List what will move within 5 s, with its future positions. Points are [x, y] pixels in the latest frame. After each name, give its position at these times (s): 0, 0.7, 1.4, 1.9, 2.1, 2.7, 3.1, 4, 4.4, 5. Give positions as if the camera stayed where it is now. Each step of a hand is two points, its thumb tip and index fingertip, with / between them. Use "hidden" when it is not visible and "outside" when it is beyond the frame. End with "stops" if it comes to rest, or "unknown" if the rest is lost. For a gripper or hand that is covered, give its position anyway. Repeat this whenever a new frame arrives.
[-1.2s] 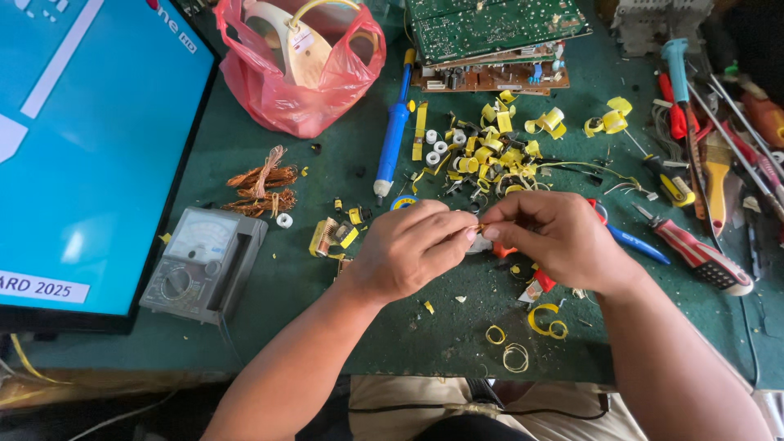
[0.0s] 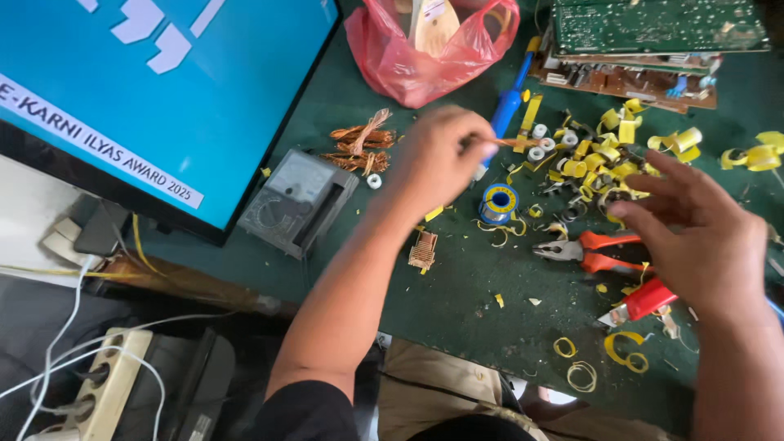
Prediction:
bunch of copper wire bundles: [361, 145] [372, 138] [391, 125] [381, 134] [385, 130] [389, 132] [389, 132] [389, 132] [401, 123] [393, 125]
left hand: [491, 147]/[489, 145] [355, 157]/[359, 114] [381, 136]/[383, 119] [349, 160]/[348, 140] [343, 127]/[338, 113] [361, 117]/[372, 115] [326, 97]/[344, 93] [336, 129]/[321, 116] [386, 133]/[390, 113] [387, 149]/[377, 116]
right hand: [615, 213]/[651, 156] [614, 211]/[629, 174] [615, 214]/[627, 180] [609, 208]/[628, 177] [612, 210]/[631, 179] stops

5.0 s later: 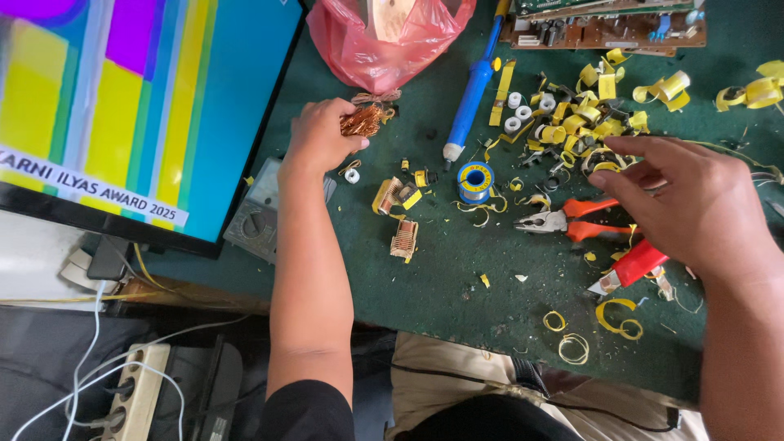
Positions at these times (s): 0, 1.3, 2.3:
bunch of copper wire bundles: [364, 119] [358, 104] [342, 112]
left hand: [366, 143]/[352, 111] [356, 122]/[347, 105] [341, 139]/[335, 89]

